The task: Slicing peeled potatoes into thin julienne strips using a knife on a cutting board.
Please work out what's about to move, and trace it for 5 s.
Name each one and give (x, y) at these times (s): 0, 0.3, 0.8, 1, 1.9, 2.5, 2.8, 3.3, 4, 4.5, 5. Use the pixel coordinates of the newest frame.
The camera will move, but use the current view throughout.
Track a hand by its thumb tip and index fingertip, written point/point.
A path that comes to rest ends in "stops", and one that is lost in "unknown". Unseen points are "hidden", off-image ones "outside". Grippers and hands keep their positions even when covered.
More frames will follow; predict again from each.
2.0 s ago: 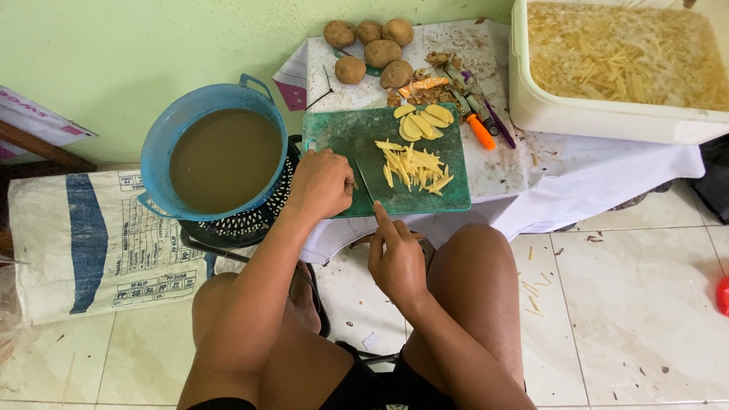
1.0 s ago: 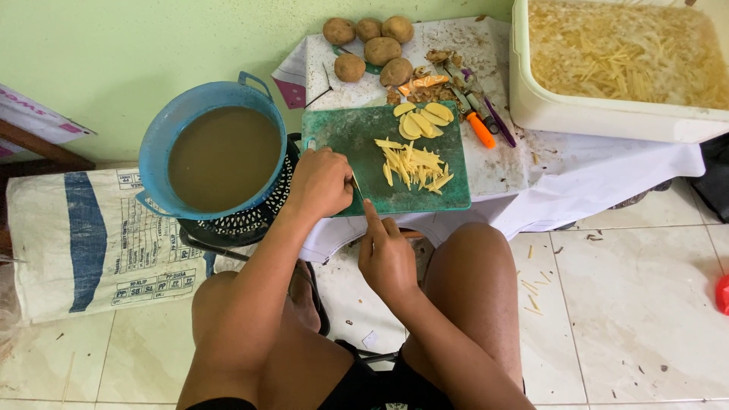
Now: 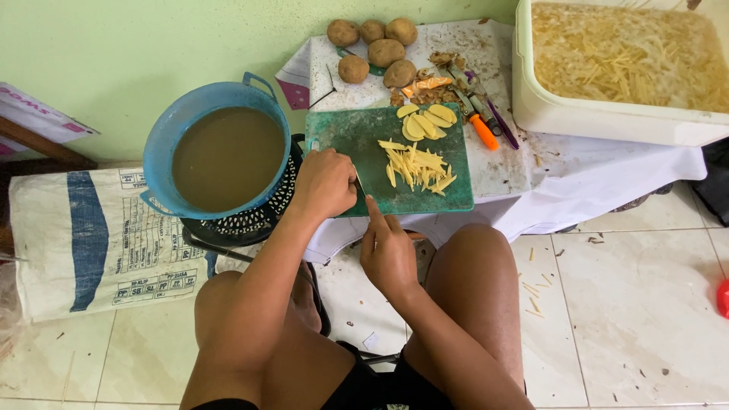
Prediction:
black-handled kitchen knife: (363, 189) (371, 191) (365, 193) (363, 193) (360, 189) (373, 209) (379, 207) (374, 211) (399, 217) (404, 208) (399, 208)
small peeled potato piece: hidden hidden (355, 181) (355, 181) (355, 181) (354, 181) (352, 181) (337, 172) (386, 187) hidden hidden
left hand: (348, 182)/(345, 191) (345, 181)/(345, 193) (339, 179)/(338, 192) (336, 179)/(336, 194) (342, 173)/(338, 182) (347, 179)/(343, 175) (346, 179)/(342, 175) (337, 170)/(339, 167) (381, 196)/(383, 186) (397, 216)/(394, 183) (393, 226)/(398, 184)
right hand: (376, 229)/(370, 199) (384, 234)/(380, 204) (377, 236)/(372, 206) (377, 237)/(371, 207) (374, 232)/(367, 201) (390, 250)/(382, 221) (395, 248)/(387, 218) (389, 249)/(380, 219) (409, 240)/(399, 212) (413, 233)/(401, 207) (409, 233)/(397, 209)

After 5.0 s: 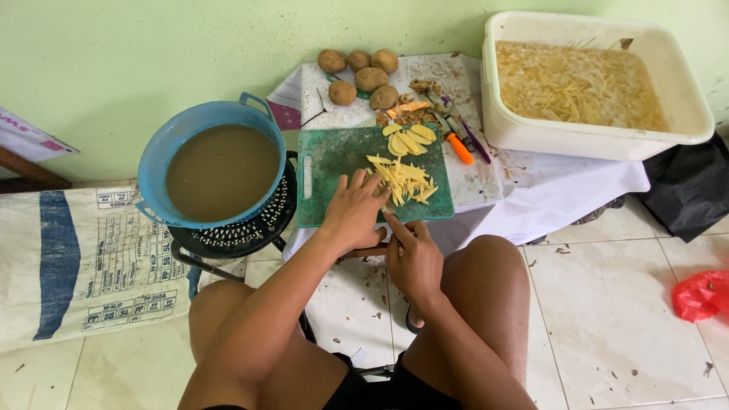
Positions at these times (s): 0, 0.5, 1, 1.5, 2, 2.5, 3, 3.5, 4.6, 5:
black-handled kitchen knife: (388, 213) (381, 211) (385, 211) (398, 200) (462, 190) (462, 184) (466, 182) (468, 183) (476, 180) (510, 151)
pile of julienned potato strips: (404, 180) (404, 180) (404, 180) (404, 180) (399, 179) (399, 179) (398, 178) (399, 179) (404, 187) (406, 153)
bunch of flat potato slices: (409, 139) (409, 139) (409, 139) (409, 139) (409, 138) (409, 138) (408, 137) (408, 137) (402, 143) (389, 108)
left hand: (383, 230)/(387, 192) (376, 221)/(387, 185) (375, 216)/(389, 183) (348, 175)/(330, 147) (345, 171)/(315, 158) (354, 185)/(319, 167) (348, 189)/(318, 172) (341, 187)/(310, 171) (322, 222)/(327, 206) (332, 219)/(327, 206)
right hand: (398, 236)/(387, 214) (396, 238)/(382, 215) (401, 240)/(386, 218) (410, 236)/(409, 209) (455, 221)/(467, 201) (456, 213)/(471, 194) (460, 212)/(472, 193) (462, 211)/(477, 193) (468, 210)/(484, 192) (505, 185)/(516, 163)

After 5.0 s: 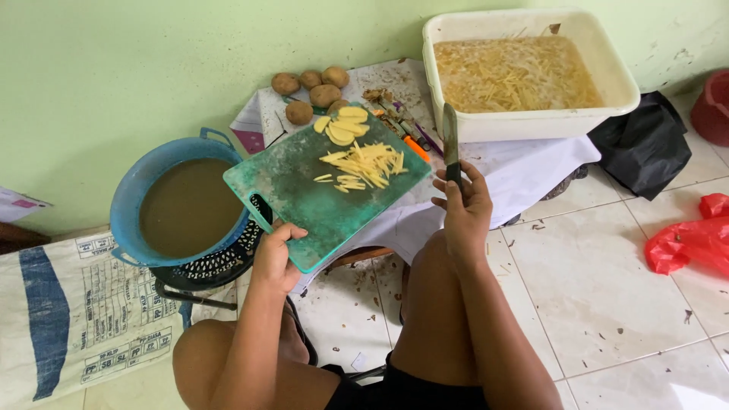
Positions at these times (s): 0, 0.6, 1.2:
black-handled kitchen knife: (451, 151) (456, 118) (504, 81)
green cutting board: (328, 182) (429, 94) (448, 75)
pile of julienned potato strips: (366, 164) (471, 71) (493, 52)
bunch of flat potato slices: (343, 124) (439, 33) (454, 20)
left hand: (304, 237)/(298, 225) (430, 147)/(426, 139) (459, 132)/(443, 134)
right hand: (452, 183)/(458, 161) (481, 134)/(478, 123) (522, 97)/(522, 86)

